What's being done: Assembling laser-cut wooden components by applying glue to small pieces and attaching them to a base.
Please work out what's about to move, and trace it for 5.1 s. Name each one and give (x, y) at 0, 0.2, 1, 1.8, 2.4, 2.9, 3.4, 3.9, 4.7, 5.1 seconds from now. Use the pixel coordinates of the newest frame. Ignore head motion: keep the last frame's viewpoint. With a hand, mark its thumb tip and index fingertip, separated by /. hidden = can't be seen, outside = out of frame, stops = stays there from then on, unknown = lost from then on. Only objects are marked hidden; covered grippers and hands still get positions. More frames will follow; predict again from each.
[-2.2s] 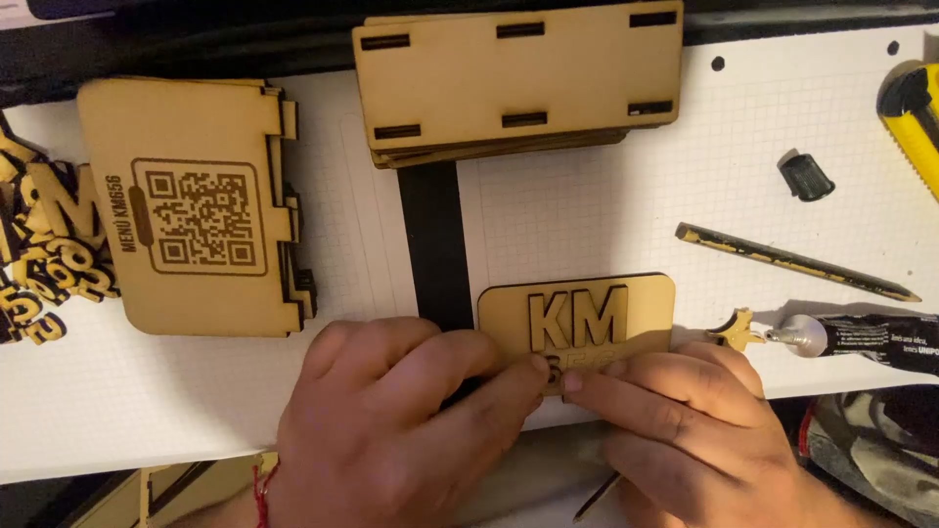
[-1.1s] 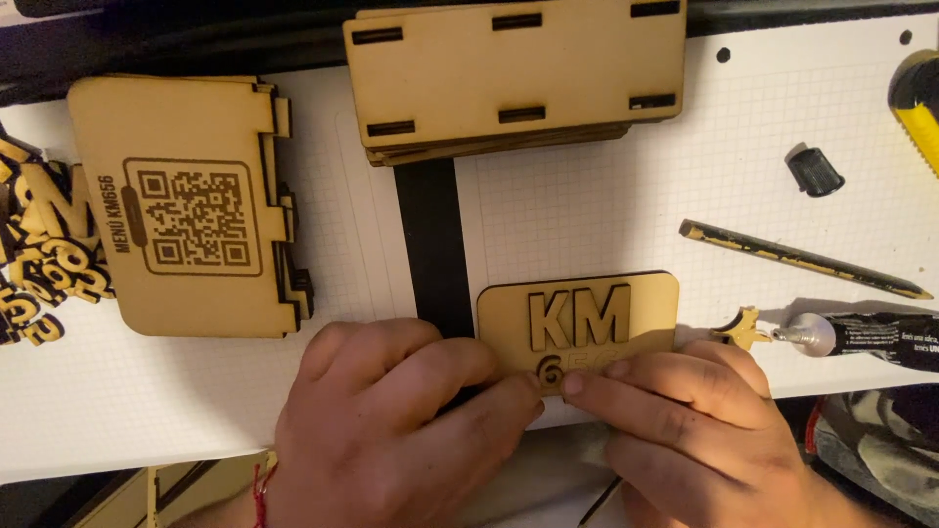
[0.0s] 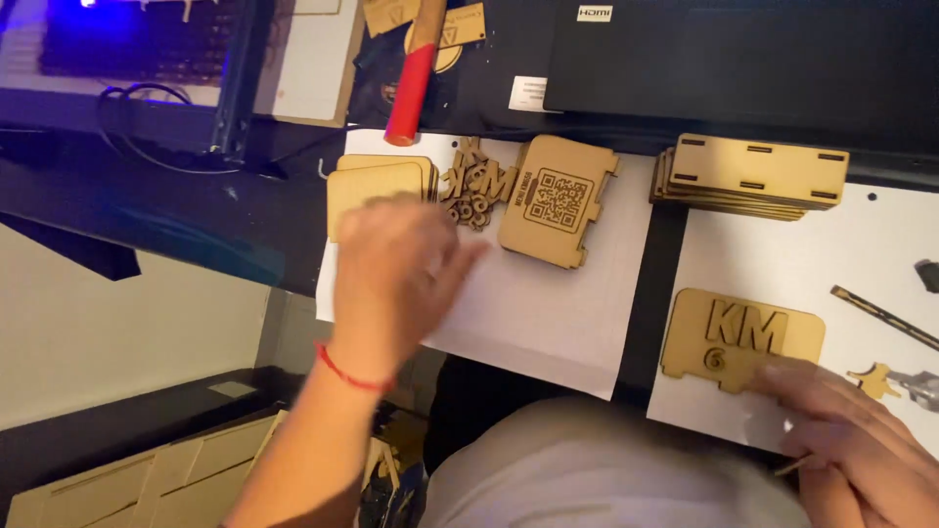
thin wooden glue applicator stick: (794, 465) (824, 513) outside outside outside outside (931, 434) (921, 432) (933, 448) (917, 426)
small wooden number 5: hidden hidden hidden hidden outside (838, 475) (856, 459) stops
left hand: (491, 246)/(439, 263) (451, 242)/(467, 226) (476, 234)/(485, 234) outside outside (822, 464)/(825, 472) (845, 452)/(847, 449) (848, 449)/(849, 448) (844, 461)/(841, 448) (845, 457)/(837, 450)
right hand: (824, 445)/(781, 449) (849, 488)/(813, 482) outside/(801, 526) outside/(747, 519) outside outside outside outside outside outside/(932, 447)

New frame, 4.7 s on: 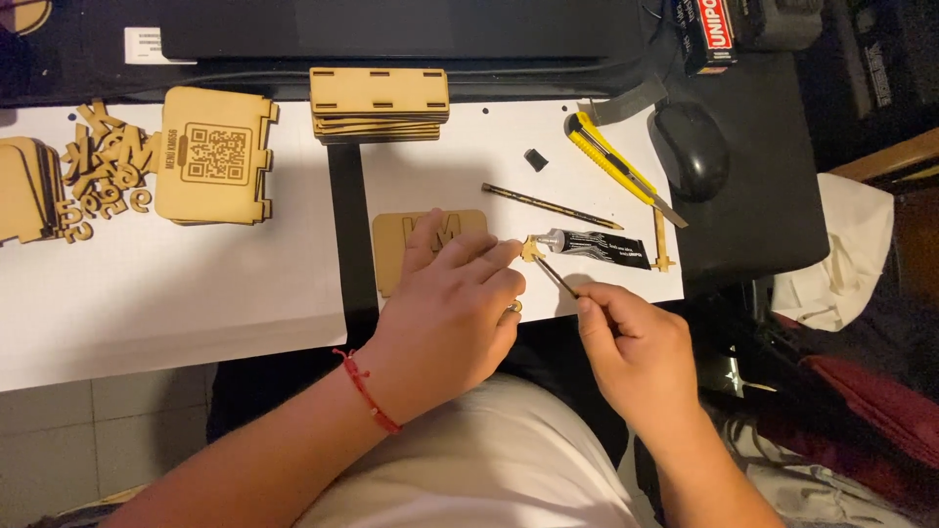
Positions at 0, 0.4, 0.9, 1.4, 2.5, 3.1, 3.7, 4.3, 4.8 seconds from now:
thin wooden glue applicator stick: (559, 279) (548, 268) (580, 259) (640, 266) (598, 334) (602, 333) (592, 341) (602, 339) (604, 335)
small wooden number 5: (515, 305) (516, 307) (515, 308) (521, 302) (556, 316) stops
left hand: (512, 310)/(506, 300) (510, 306)/(502, 302) (512, 310)/(503, 303) (517, 307)/(520, 298) (554, 334)/(558, 310) (555, 335)/(554, 316) (555, 337)/(552, 320) (556, 337)/(555, 308) (556, 334)/(559, 306)
right hand: (588, 305)/(575, 289) (574, 293)/(560, 279) (607, 288)/(601, 270) (670, 293)/(652, 283) (636, 352)/(619, 340) (639, 352)/(626, 342) (633, 360)/(622, 342) (655, 356)/(640, 341) (653, 357)/(639, 338)

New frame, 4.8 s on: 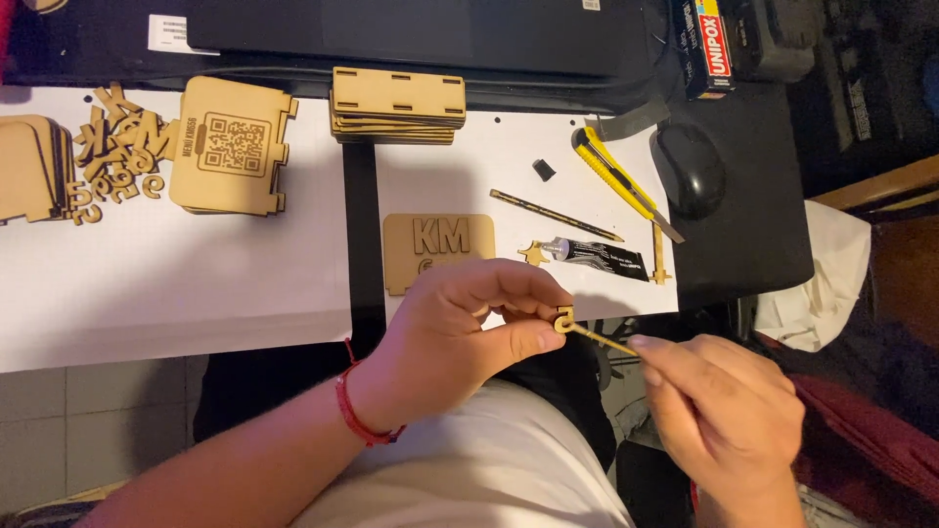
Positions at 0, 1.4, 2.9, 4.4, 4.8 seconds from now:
small wooden number 5: (563, 318) (560, 323) (560, 326) (555, 331) (551, 337)
left hand: (561, 336)/(566, 309) (558, 339)/(559, 313) (554, 343)/(560, 314) (543, 339)/(550, 297) (543, 343)/(551, 297)

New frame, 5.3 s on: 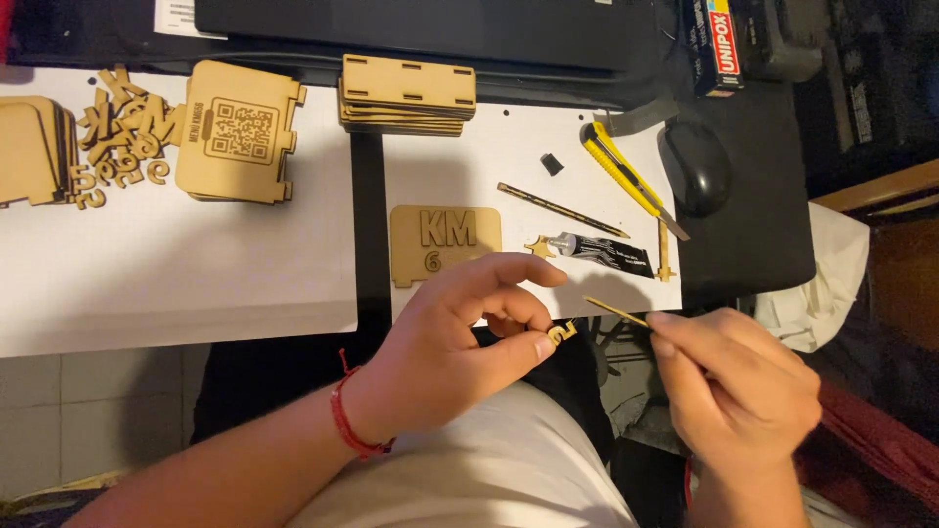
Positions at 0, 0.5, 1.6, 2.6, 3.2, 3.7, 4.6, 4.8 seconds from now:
thin wooden glue applicator stick: (621, 314) (624, 315) (552, 329) (555, 329) (545, 328) (536, 309) (459, 312) (458, 314)
small wooden number 5: (560, 333) (499, 279) hidden hidden (447, 262) (448, 243) (447, 228) (447, 228)
left hand: (546, 339)/(539, 349) (488, 298)/(501, 267) (440, 272)/(442, 269) (449, 263)/(442, 268) (443, 264)/(435, 269) (403, 250)/(409, 261) (425, 244)/(438, 235) (422, 242)/(436, 236)
right hand: (663, 326)/(657, 319) (658, 330)/(657, 317) (584, 336)/(577, 329) (581, 332)/(574, 327) (572, 334)/(565, 326) (559, 303)/(545, 312) (493, 288)/(497, 310) (492, 291)/(498, 312)

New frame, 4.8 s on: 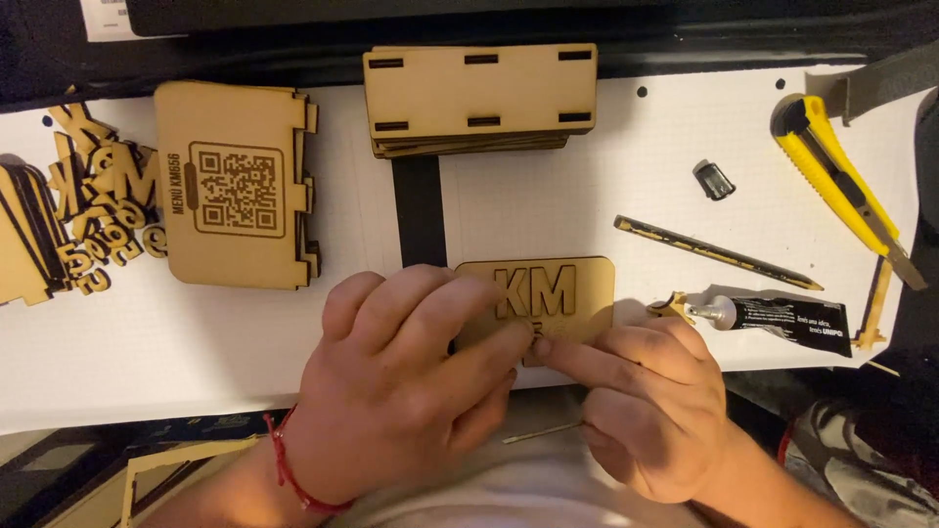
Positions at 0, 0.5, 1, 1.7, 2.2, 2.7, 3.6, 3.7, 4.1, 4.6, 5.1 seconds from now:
thin wooden glue applicator stick: (546, 431) (546, 431) (541, 428) (554, 433) (564, 438) (550, 428) (547, 427) (547, 428) (593, 449) (560, 437) (612, 500)
left hand: (498, 354)/(518, 339) (502, 351)/(522, 337) (494, 346)/(523, 337) (511, 342)/(522, 339) (486, 351)/(509, 355) (514, 356)/(525, 354) (492, 340)/(519, 336) (486, 341)/(517, 338) (496, 335)/(504, 357) (524, 352)/(528, 342) (508, 365)/(511, 360)
right hand: (599, 423)/(602, 418) (599, 419)/(603, 416) (592, 410)/(605, 422) (595, 409)/(608, 421) (614, 434)/(613, 425) (599, 414)/(607, 417) (600, 406)/(608, 417) (599, 401)/(618, 423) (618, 427)/(638, 438) (610, 440)/(618, 422) (657, 491)/(662, 469)

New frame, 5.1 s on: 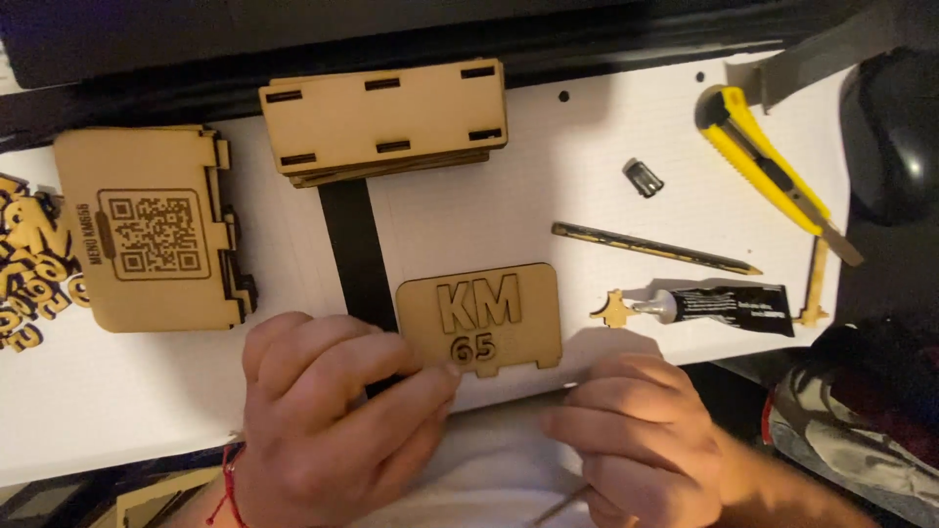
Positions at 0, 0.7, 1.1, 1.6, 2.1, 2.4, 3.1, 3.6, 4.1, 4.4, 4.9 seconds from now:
thin wooden glue applicator stick: (560, 506) (624, 367) (650, 361) (638, 351) (655, 367) (658, 359) (648, 347) (632, 351) (639, 364) (638, 365) (662, 358)
small star-shaped wooden scrap: (613, 309) (613, 309) (613, 309) (613, 309) (613, 309) (613, 309) (613, 309) (619, 328) (626, 348) (622, 343) (619, 355)
left hand: (446, 384)/(448, 379) (572, 458)/(526, 462) (460, 448)/(441, 461) (421, 453)/(403, 465) (400, 442)/(384, 460) (418, 454)/(396, 469) (426, 452)/(407, 461) (519, 471)/(480, 480) (594, 343)/(609, 361) (591, 332)/(608, 341) (570, 322)/(570, 338)
right hand: (600, 494)/(610, 469) (655, 416)/(650, 418) (669, 414)/(653, 405) (659, 405)/(644, 384) (660, 410)/(637, 383) (669, 406)/(664, 360) (694, 383)/(651, 345) (682, 392)/(655, 371) (686, 394)/(653, 399) (689, 393)/(657, 398) (698, 397)/(668, 399)

